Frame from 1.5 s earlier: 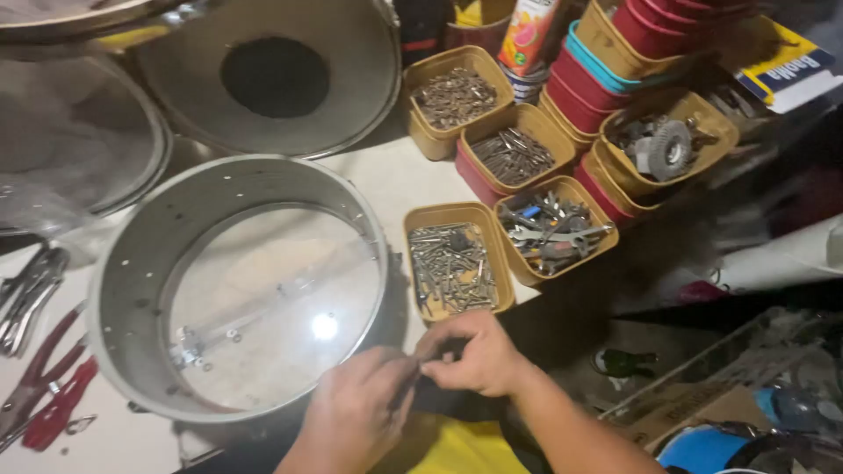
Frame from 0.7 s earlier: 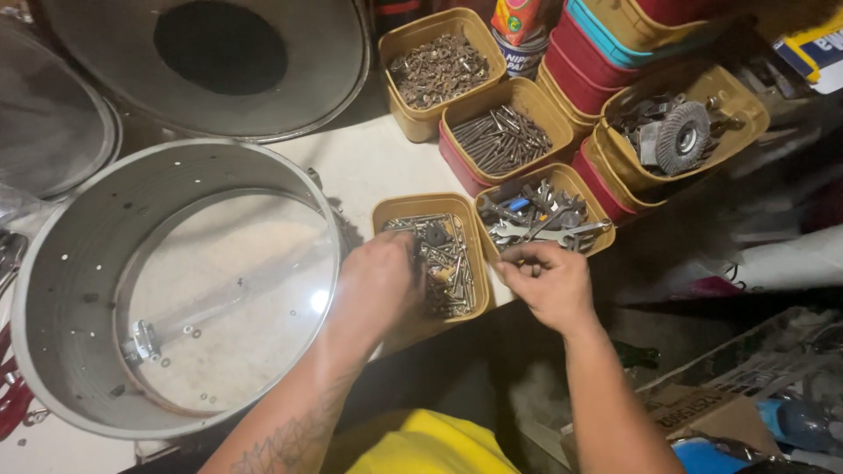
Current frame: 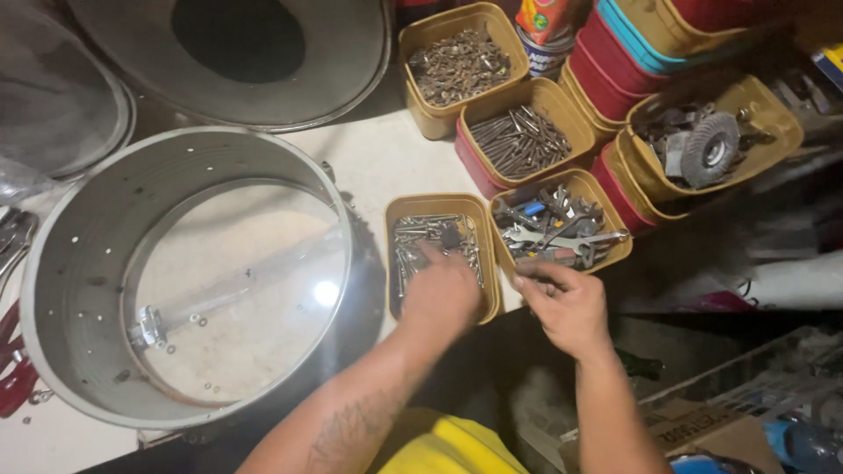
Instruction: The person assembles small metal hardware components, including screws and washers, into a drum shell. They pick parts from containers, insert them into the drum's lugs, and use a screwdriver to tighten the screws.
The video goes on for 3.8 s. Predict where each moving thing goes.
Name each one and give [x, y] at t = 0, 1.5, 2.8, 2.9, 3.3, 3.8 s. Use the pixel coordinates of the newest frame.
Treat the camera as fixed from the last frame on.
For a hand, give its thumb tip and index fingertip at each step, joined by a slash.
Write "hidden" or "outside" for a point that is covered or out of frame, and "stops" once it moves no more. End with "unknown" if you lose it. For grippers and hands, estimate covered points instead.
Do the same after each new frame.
left hand: [462, 277]/[447, 274] [500, 348]/[510, 325] [498, 322]/[487, 289] [484, 301]/[482, 302] [436, 242]/[447, 248] [427, 250]/[437, 260]
right hand: [516, 279]/[519, 266] [521, 336]/[505, 327] [521, 334]/[519, 330] [523, 334]/[520, 331] [524, 336]/[521, 334] [532, 338]/[529, 335]

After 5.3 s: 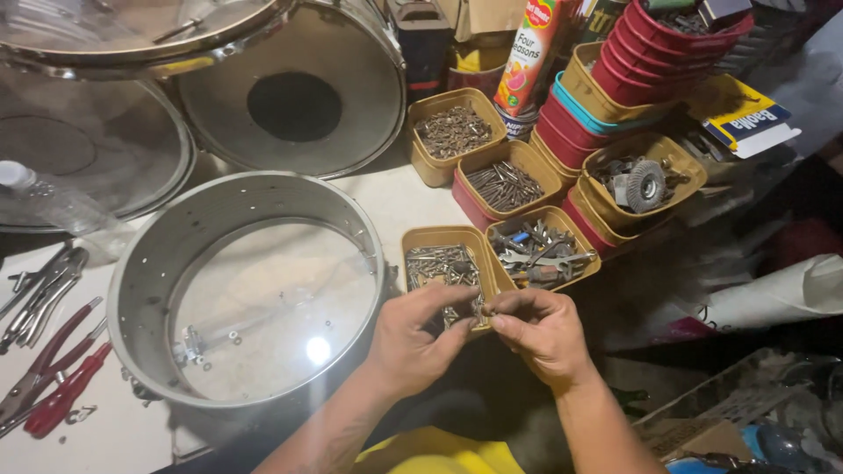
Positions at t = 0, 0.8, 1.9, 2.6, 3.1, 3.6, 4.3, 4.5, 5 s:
small metal screw: [479, 308] [408, 341] [312, 348] [308, 343] [305, 340] [315, 333] [281, 299] stops
small metal washer: [487, 311] [412, 343] [316, 346] [311, 343] [309, 337] [316, 331] hidden hidden hidden
left hand: [471, 318]/[474, 291] [389, 358]/[391, 347] [302, 361]/[296, 355] [302, 353]/[300, 349] [303, 348]/[300, 343] [310, 337]/[310, 337] [276, 304]/[275, 302] [275, 304]/[279, 301] [267, 308]/[278, 305]
right hand: [494, 322]/[501, 312] [428, 345]/[433, 330] [334, 348]/[332, 334] [318, 344]/[322, 334] [309, 342]/[314, 339] [316, 337]/[321, 332] [282, 300]/[279, 293] [290, 295]/[286, 290] [293, 297]/[289, 293]

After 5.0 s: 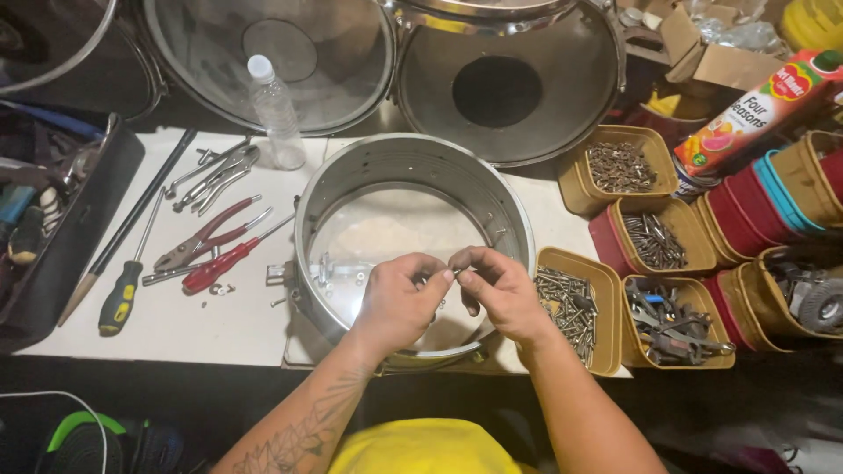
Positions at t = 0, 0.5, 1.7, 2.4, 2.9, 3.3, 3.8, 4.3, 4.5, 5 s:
right hand: [461, 272]/[455, 266] [460, 274]/[454, 270] [458, 277]/[452, 273] [459, 270]/[450, 283] [453, 272]/[448, 272] [455, 275]/[450, 274] [451, 278]/[452, 274] [454, 286]/[455, 272] stops

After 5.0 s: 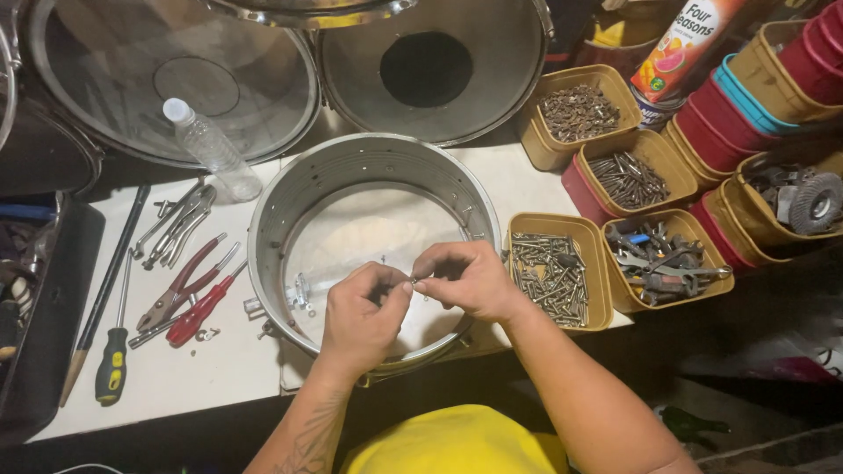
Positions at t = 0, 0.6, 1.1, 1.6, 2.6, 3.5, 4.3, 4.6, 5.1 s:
left hand: [406, 285]/[406, 288] [402, 282]/[404, 283] [401, 280]/[405, 282] [409, 286]/[411, 287] [411, 286]/[411, 287] [413, 287]/[410, 296] [406, 287]/[404, 303] [404, 286]/[402, 302] [387, 277]/[393, 301]
right hand: [414, 285]/[415, 273] [413, 283]/[410, 275] [412, 278]/[409, 276] [415, 266]/[418, 287] [416, 276]/[424, 280] [418, 276]/[434, 288] [419, 275]/[424, 286] [418, 277]/[425, 285] [415, 282]/[416, 282]

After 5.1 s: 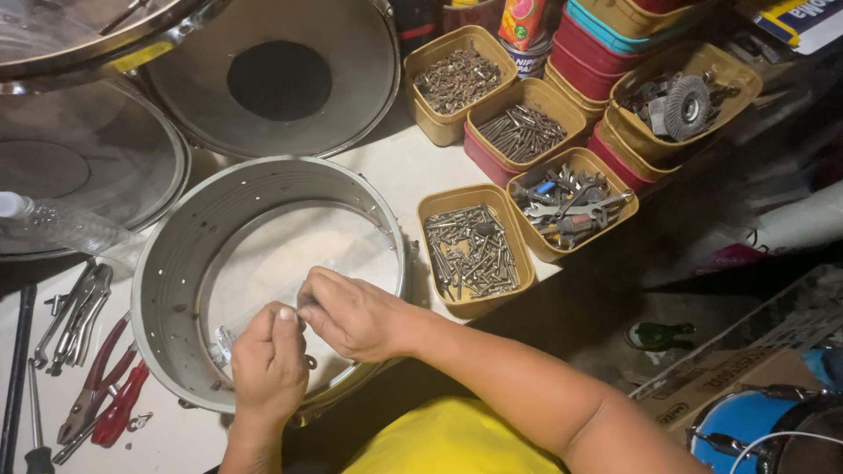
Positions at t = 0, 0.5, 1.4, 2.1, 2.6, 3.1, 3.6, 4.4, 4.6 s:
small metal screw: [299, 308] [312, 288] hidden hidden hidden hidden hidden hidden hidden
small metal washer: hidden [292, 309] [305, 310] [308, 315] [309, 317] [312, 316] [311, 314] [317, 316] hidden
short silver screw: hidden hidden hidden hidden hidden [453, 218] [329, 303] [322, 314] [322, 320]
left hand: [284, 311]/[302, 332] [277, 306]/[298, 326] [298, 320]/[303, 319] [303, 323]/[305, 326] [307, 323]/[307, 327] [309, 325]/[313, 322] [306, 321]/[314, 320] [308, 319]/[322, 325] [316, 327]/[323, 328]
right hand: [304, 311]/[311, 308] [322, 295]/[315, 291] [452, 253]/[455, 254] [453, 257]/[450, 248] [445, 258]/[444, 247] [452, 221]/[454, 216] [332, 308]/[329, 286] [328, 315]/[319, 306] [327, 320]/[312, 312]

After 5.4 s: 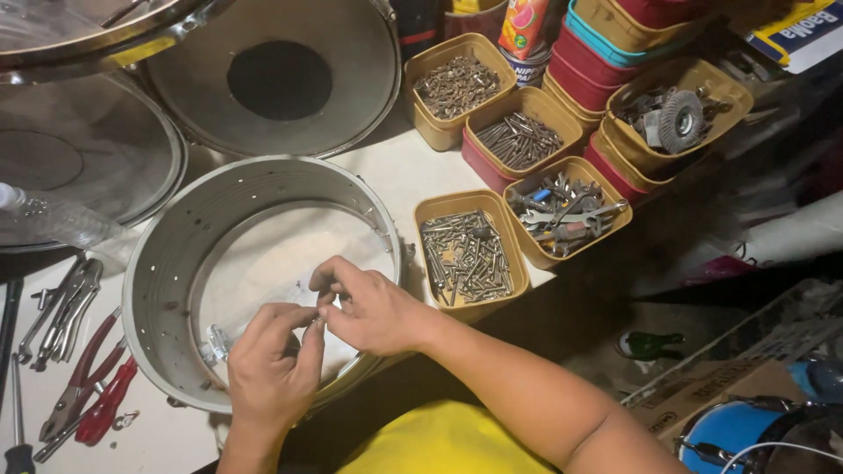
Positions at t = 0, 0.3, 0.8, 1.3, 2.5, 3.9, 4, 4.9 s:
left hand: [317, 320]/[319, 313] [318, 320]/[321, 312] [312, 320]/[314, 311] [306, 321]/[317, 323] [312, 323]/[315, 321] [458, 228]/[454, 239] [458, 232]/[454, 243] [464, 217]/[460, 227]
right hand: [328, 308]/[319, 289] [324, 306]/[321, 288] [327, 303]/[317, 289] [321, 316]/[317, 314] [324, 310]/[335, 318] [564, 250]/[554, 256] [566, 250]/[556, 258] [570, 255]/[560, 259]

